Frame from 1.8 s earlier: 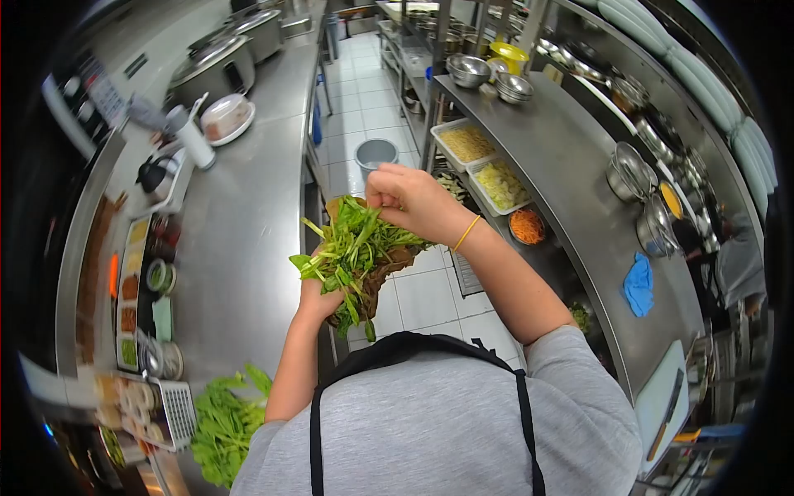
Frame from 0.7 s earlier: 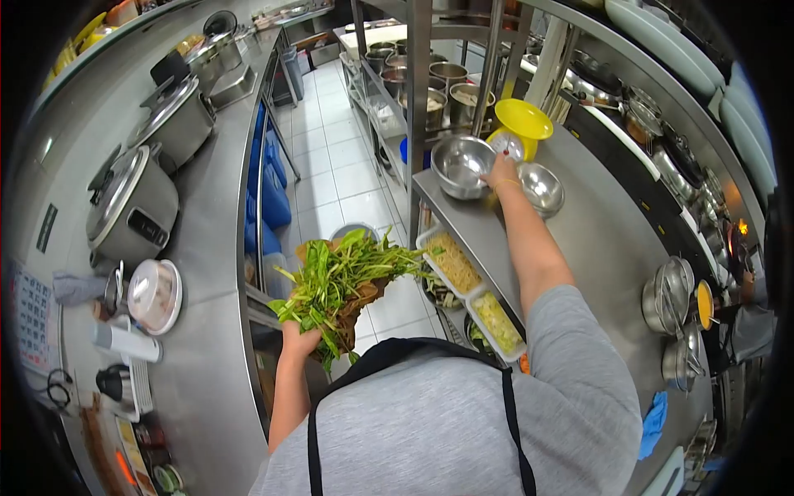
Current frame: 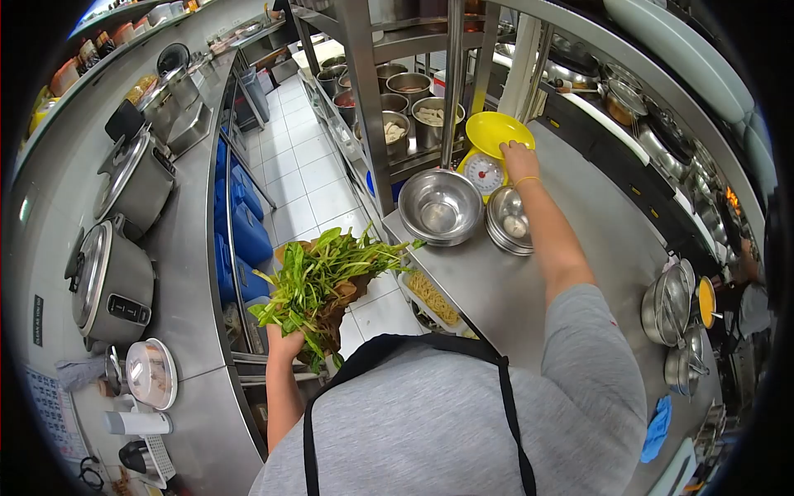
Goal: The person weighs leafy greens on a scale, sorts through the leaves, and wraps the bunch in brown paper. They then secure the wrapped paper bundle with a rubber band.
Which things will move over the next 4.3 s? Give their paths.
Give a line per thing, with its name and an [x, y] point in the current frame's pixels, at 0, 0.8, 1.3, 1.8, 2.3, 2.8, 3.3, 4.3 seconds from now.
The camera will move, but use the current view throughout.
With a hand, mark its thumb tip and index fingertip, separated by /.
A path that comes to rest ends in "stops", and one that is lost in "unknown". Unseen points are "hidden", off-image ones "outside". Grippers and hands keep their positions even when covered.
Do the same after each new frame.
vegetable trimmings in brown paper: [323, 285] [332, 265] [330, 268] [414, 169] [530, 107] [525, 118] [525, 104] [330, 185]
steel mixing bowl: [440, 206] [438, 207] [441, 204] [517, 129] [530, 142] [531, 147] [532, 150] [451, 205]
yellow kitchen scale: [493, 154] [517, 162] stops
left hand: [310, 319]/[297, 301] [318, 294]/[307, 279] [317, 294]/[306, 278] [402, 185]/[392, 174] [528, 110]/[519, 94] [525, 126]/[516, 111] [521, 103]/[512, 89] [317, 208]/[303, 181]
right hand: [508, 156]/[507, 149] [475, 196]/[482, 185] [473, 187]/[478, 180] [547, 139]/[548, 144] [546, 137]/[544, 149] [547, 136]/[549, 145] [554, 151]/[551, 157] [571, 204]/[574, 202]

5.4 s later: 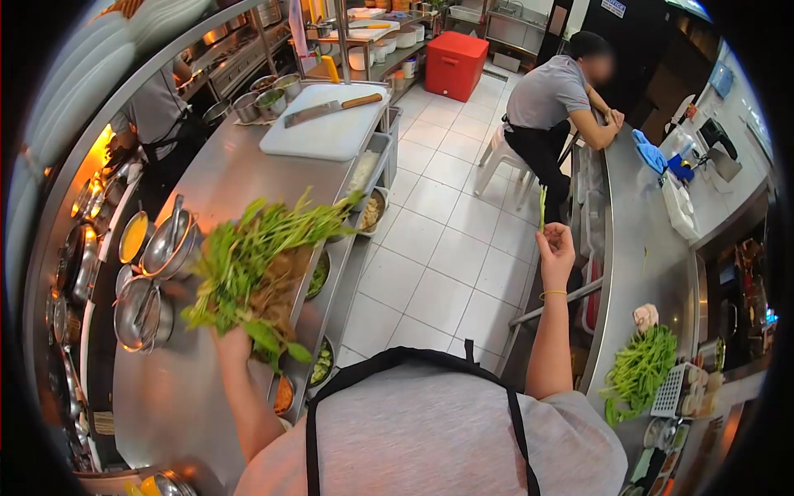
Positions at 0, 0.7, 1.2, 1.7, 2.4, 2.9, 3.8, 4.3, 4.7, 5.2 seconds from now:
vegetable trimmings in brown paper: [263, 273] [384, 61] [383, 46] [393, 77] [393, 77] hidden hidden hidden hidden hidden
beige wiping cloth: [645, 317] [645, 317] [645, 317] [645, 317] [645, 317] [645, 317] [645, 317] [653, 309] [640, 289] [668, 296]
thin green stem: [542, 208] [534, 133] [530, 102] [502, 89] hidden hidden hidden hidden hidden hidden
single green leaf with stalk: hidden [643, 255] [643, 255] [643, 255] [643, 255] [643, 255] [645, 255] [639, 212] [624, 173] [595, 146]
left hand: [245, 310]/[235, 300] [375, 62]/[373, 54] [385, 44]/[372, 45] [370, 70]/[354, 87] [366, 21]/[361, 24] [493, 136]/[501, 131] [619, 200]/[622, 208] [644, 220]/[643, 224] [633, 183]/[633, 189] [608, 156]/[607, 162]
right hand: [538, 233]/[546, 230] [532, 146]/[537, 145] [533, 110]/[536, 109] [506, 94]/[508, 93] [448, 94]/[449, 95] [530, 218]/[533, 225] [642, 272]/[644, 276] [654, 286]/[660, 287] [640, 267]/[651, 275] [666, 288]/[672, 289]

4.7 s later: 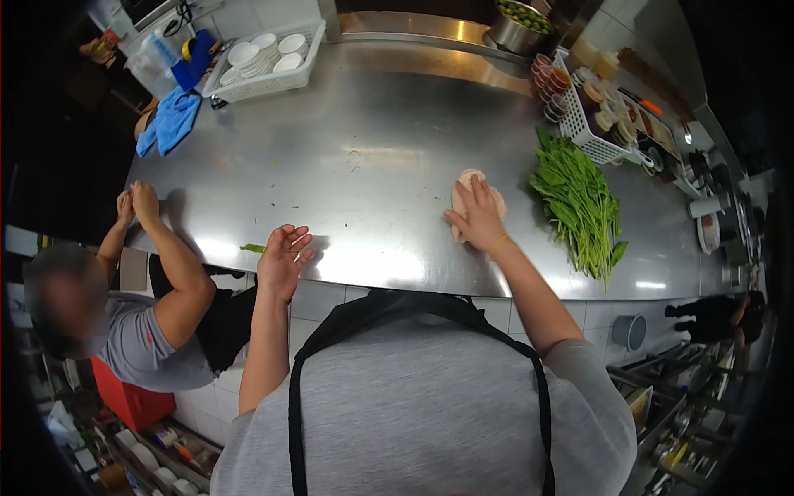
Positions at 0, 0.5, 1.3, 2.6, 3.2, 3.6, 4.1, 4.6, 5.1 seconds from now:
beige wiping cloth: [476, 202] [472, 126] [385, 90] [381, 188] [484, 243] [473, 253] stops
single green leaf with stalk: [256, 249] [223, 320] [237, 372] [242, 347] [263, 283] [447, 213] [627, 256] hidden hidden
left hand: [277, 231]/[292, 232] [234, 294]/[245, 290] [241, 348]/[251, 343] [258, 324]/[267, 322] [292, 257]/[315, 248] [410, 266]/[402, 227] [428, 257]/[429, 235] [564, 235]/[540, 228] [600, 182]/[589, 191]
right hand: [451, 212]/[461, 184] [465, 135]/[462, 119] [368, 86]/[371, 82] [381, 198]/[368, 196] [455, 270]/[444, 248] [486, 239]/[485, 228] [637, 239]/[643, 242] [630, 211]/[630, 212] [604, 201]/[589, 189]

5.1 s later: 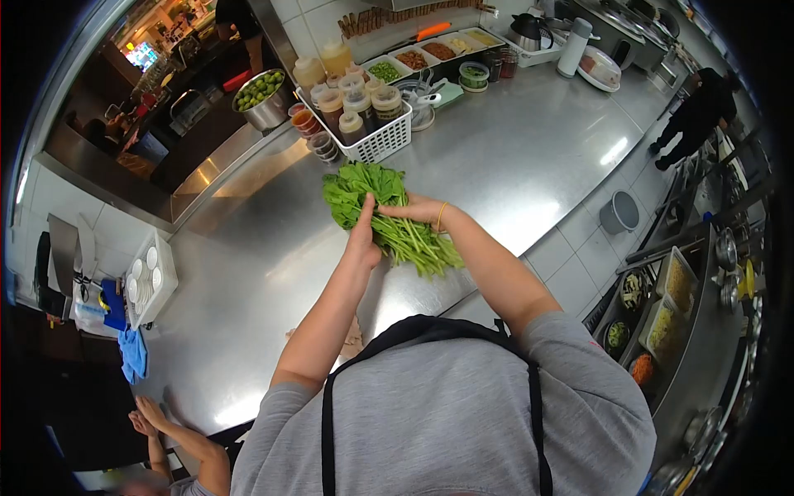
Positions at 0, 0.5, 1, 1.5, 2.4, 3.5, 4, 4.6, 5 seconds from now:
bunch of leafy greens: [387, 216] [391, 209] [387, 205] [392, 196] [589, 128] [752, 224] [770, 261] [766, 268] [763, 263]
steel mixing bowl: hidden hidden hidden hidden [741, 247] [762, 253] stops
left hand: [368, 193]/[386, 197] [396, 202]/[398, 196] [392, 194]/[404, 187] [391, 180]/[410, 180] [611, 113]/[611, 116] [755, 209]/[756, 220] unknown
right hand: [380, 210]/[383, 197] [389, 227]/[386, 200] [389, 224]/[391, 192] [544, 179]/[538, 175] [704, 283]/[707, 282] [761, 264]/[762, 263] [758, 285]/[762, 286] unknown

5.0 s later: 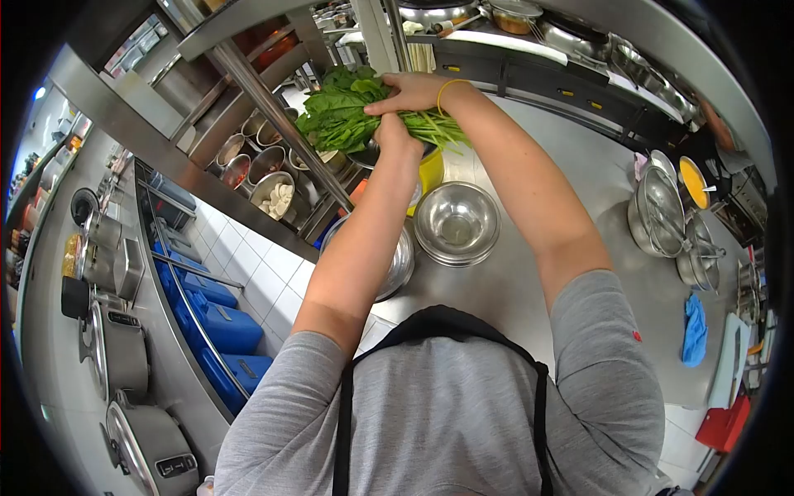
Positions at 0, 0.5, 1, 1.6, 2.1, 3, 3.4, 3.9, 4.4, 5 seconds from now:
bunch of leafy greens: [375, 114] [385, 124] [375, 119] [382, 123] [394, 120] [397, 120] [402, 114] [399, 115] [399, 115] [387, 118]
yellow kitchen scale: [427, 174] [427, 174] [427, 174] [427, 174] [426, 175] [416, 185] [424, 179] stops
left hand: [386, 89]/[400, 82] [386, 101]/[405, 98] [393, 97]/[399, 92] [390, 100]/[404, 97] [390, 102]/[403, 104] [379, 111]/[393, 114] [391, 107]/[411, 112] [372, 132]/[401, 133] [374, 135]/[399, 135] [382, 110]/[397, 107]
right hand: [367, 115]/[382, 81] [369, 103]/[385, 85] [376, 97]/[373, 87] [381, 101]/[382, 81] [434, 189]/[451, 146] [426, 175]/[420, 134] [438, 172]/[437, 138] [501, 178]/[503, 160] [435, 170]/[432, 144] [421, 141]/[396, 76]

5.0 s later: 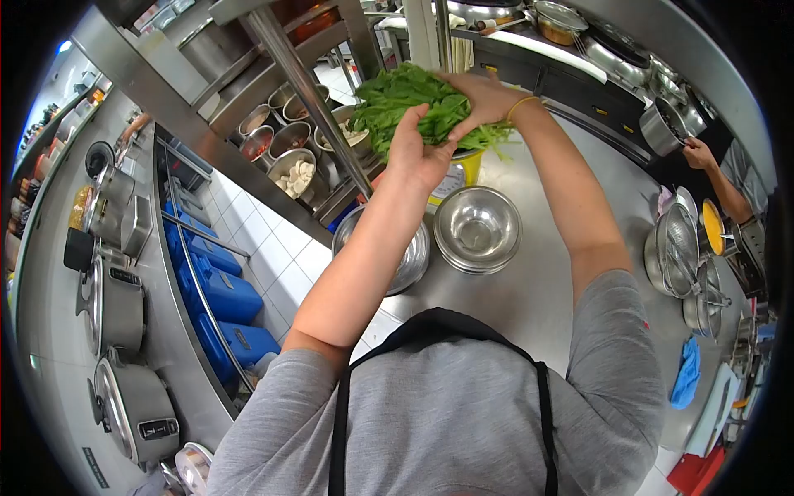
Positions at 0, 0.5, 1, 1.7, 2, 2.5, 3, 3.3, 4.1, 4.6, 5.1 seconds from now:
bunch of leafy greens: [424, 112] [431, 111] [426, 108] [423, 183] [413, 204] [401, 217] [368, 266] [301, 346] outside outside outside
loose leafy sprigs: hidden hidden hidden [466, 134] [460, 143] [464, 103] [554, 170] [504, 191] outside outside outside
left hand: [420, 103]/[436, 101] [432, 84]/[444, 90] [425, 81]/[439, 78] [390, 152]/[410, 143] [377, 174]/[396, 159] [360, 189]/[390, 179] [305, 237]/[340, 216] [248, 332]/[266, 307] outside outside outside
right hand: [456, 141]/[438, 69] [459, 137]/[431, 87] [455, 142]/[434, 81] [447, 106]/[452, 90] [443, 115]/[449, 106] [471, 100]/[460, 95] [563, 155]/[561, 144] [510, 176]/[506, 162] outside outside outside

